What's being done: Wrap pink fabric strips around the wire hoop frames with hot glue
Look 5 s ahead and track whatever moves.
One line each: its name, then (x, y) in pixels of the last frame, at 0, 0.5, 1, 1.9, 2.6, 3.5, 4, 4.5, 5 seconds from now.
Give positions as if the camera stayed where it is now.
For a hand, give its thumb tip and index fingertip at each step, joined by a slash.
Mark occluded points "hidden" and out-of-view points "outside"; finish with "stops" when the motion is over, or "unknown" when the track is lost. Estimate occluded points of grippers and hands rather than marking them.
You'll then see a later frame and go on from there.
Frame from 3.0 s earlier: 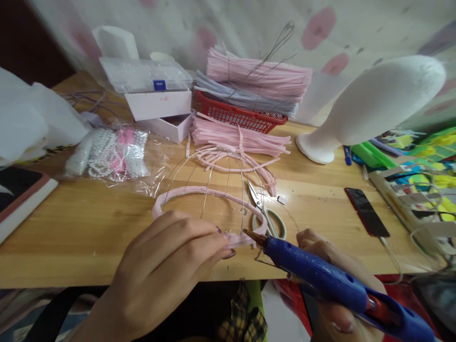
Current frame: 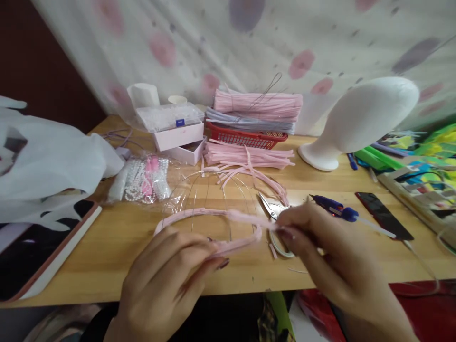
pink fuzzy strip: (265, 223) (261, 245) (263, 251) (260, 241) (235, 248) (234, 241) (229, 264) (222, 268) (224, 264)
left hand: (214, 250)/(217, 254) (218, 253)/(222, 261) (219, 254)/(221, 259) (208, 253)/(215, 258) (211, 250)/(215, 245) (210, 239)/(214, 246) (213, 262)/(211, 261) (199, 268)/(206, 265) (197, 270)/(210, 266)
right hand: (284, 224)/(281, 232) (267, 245)/(270, 262) (270, 252)/(268, 261) (256, 247)/(248, 232) (261, 237)/(234, 246) (264, 236)/(233, 244) (252, 266)/(233, 266) (248, 276)/(226, 277) (246, 264)/(229, 265)

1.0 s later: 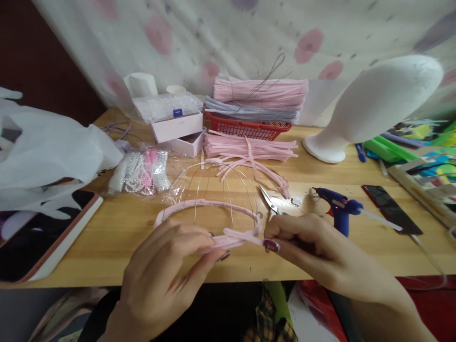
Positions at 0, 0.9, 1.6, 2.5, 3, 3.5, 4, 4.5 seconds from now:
pink fuzzy strip: (259, 241) (256, 231) (230, 238) (229, 231) (224, 253) (217, 257) (220, 253) (222, 238)
left hand: (213, 243)/(214, 247) (202, 242)/(208, 247) (206, 239)/(209, 234) (205, 229)/(208, 235) (208, 251)/(205, 250) (195, 257)/(202, 254) (194, 259)/(206, 255) (205, 239)/(207, 239)
right hand: (266, 242)/(264, 251) (251, 237)/(243, 222) (257, 227)/(229, 235) (261, 227)/(229, 234) (247, 255)/(229, 256) (243, 265)/(222, 266) (242, 254)/(224, 254) (248, 237)/(225, 240)

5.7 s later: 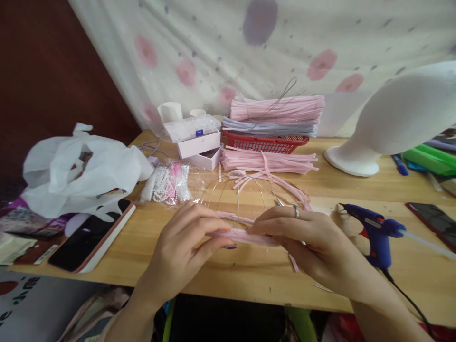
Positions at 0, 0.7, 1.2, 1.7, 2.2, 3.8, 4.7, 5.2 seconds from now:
pink-wrapped wire hoop frame: (235, 220) (237, 221) (238, 220) (227, 229) (227, 226) (233, 226) (232, 232) (229, 232)
pink fuzzy strip: (265, 239) (266, 242) (266, 243) (241, 265) (236, 268) (258, 279) (243, 274) (242, 275)
left hand: (227, 234)/(229, 231) (228, 236)/(236, 235) (229, 237)/(234, 238) (224, 262)/(230, 260) (220, 266)/(227, 266) (217, 263)/(226, 261) (222, 269)/(225, 269) (221, 271)/(227, 277)
right hand: (275, 228)/(248, 236) (280, 232)/(248, 239) (284, 234)/(249, 241) (267, 272)/(243, 265) (260, 277)/(242, 275) unknown

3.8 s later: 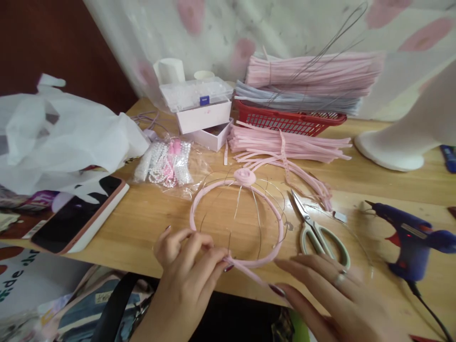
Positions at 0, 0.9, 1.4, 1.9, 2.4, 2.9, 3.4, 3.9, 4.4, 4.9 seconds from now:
pink-wrapped wire hoop frame: (237, 219) (235, 224) (232, 224) (232, 224) (234, 222) (234, 225) (236, 218) (240, 211) (245, 199) (249, 202)
pink fuzzy strip: (262, 283) (244, 272) (243, 273) (242, 275) (237, 268) (240, 272) (246, 264) (254, 246) (262, 232) (274, 235)
left hand: (217, 259)/(226, 257) (221, 263)/(225, 264) (220, 266)/(226, 272) (224, 265)/(230, 274) (214, 264)/(223, 259) (214, 264)/(228, 267) (221, 266)/(229, 241) (240, 253)/(230, 249) (257, 228)/(258, 224) (245, 215)/(238, 209)

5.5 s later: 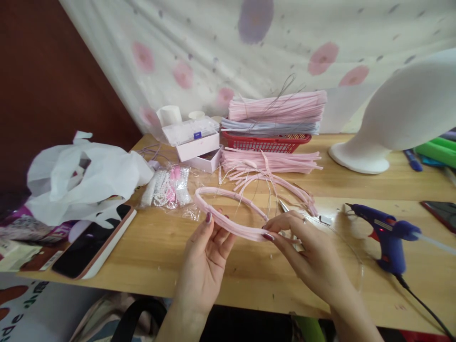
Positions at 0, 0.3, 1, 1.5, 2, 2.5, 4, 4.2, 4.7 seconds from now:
pink-wrapped wire hoop frame: (234, 212) (234, 215) (242, 216) (243, 211) (244, 209) (238, 212) (236, 217) stops
pink fuzzy strip: (256, 234) (255, 236) (262, 227) (265, 220) (265, 218) (267, 238) (279, 265) (270, 255) (266, 254)
blue hot glue gun: (386, 230) (386, 230) (386, 230) (386, 230) (386, 230) (386, 230) hidden (341, 291) (343, 292)
left hand: (210, 220)/(214, 210) (204, 218)/(210, 215) (176, 231)/(167, 237) (110, 245)/(101, 258) (186, 229)/(185, 221) (229, 224)/(229, 225) (248, 238)/(237, 240) (249, 238)/(239, 241) (254, 239)/(243, 240)
right hand: (269, 231)/(269, 237) (273, 233)/(272, 241) (284, 228)/(285, 239) (285, 224)/(285, 234) (284, 223)/(285, 232) (284, 242)/(284, 249) unknown

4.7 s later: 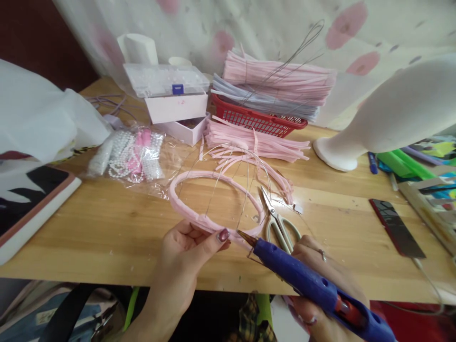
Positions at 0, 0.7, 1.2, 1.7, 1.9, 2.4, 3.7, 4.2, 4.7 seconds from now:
pink-wrapped wire hoop frame: (217, 203) (217, 204) (216, 204) (208, 200) (207, 200) (207, 201) (207, 201) stops
pink fuzzy strip: (245, 246) (245, 246) (245, 247) (243, 255) (237, 250) (238, 252) stops
blue hot glue gun: (313, 285) (311, 283) (313, 281) (332, 271) (322, 274) (314, 271) (315, 265) (367, 225) (348, 224)
left hand: (234, 230)/(220, 228) (231, 230)/(218, 230) (234, 229)/(218, 230) (201, 221)/(193, 218) (196, 220)/(190, 213) (198, 221)/(191, 217) (198, 222)/(189, 220) (195, 220)/(184, 217) (196, 217)/(186, 217)
right hand: (291, 304)/(294, 291) (294, 307)/(296, 291) (292, 305)/(289, 284) (322, 282)/(301, 276) (310, 291)/(298, 282) (301, 284)/(291, 278) (295, 275)/(288, 273) (343, 212)/(331, 223) (384, 271)/(409, 296)

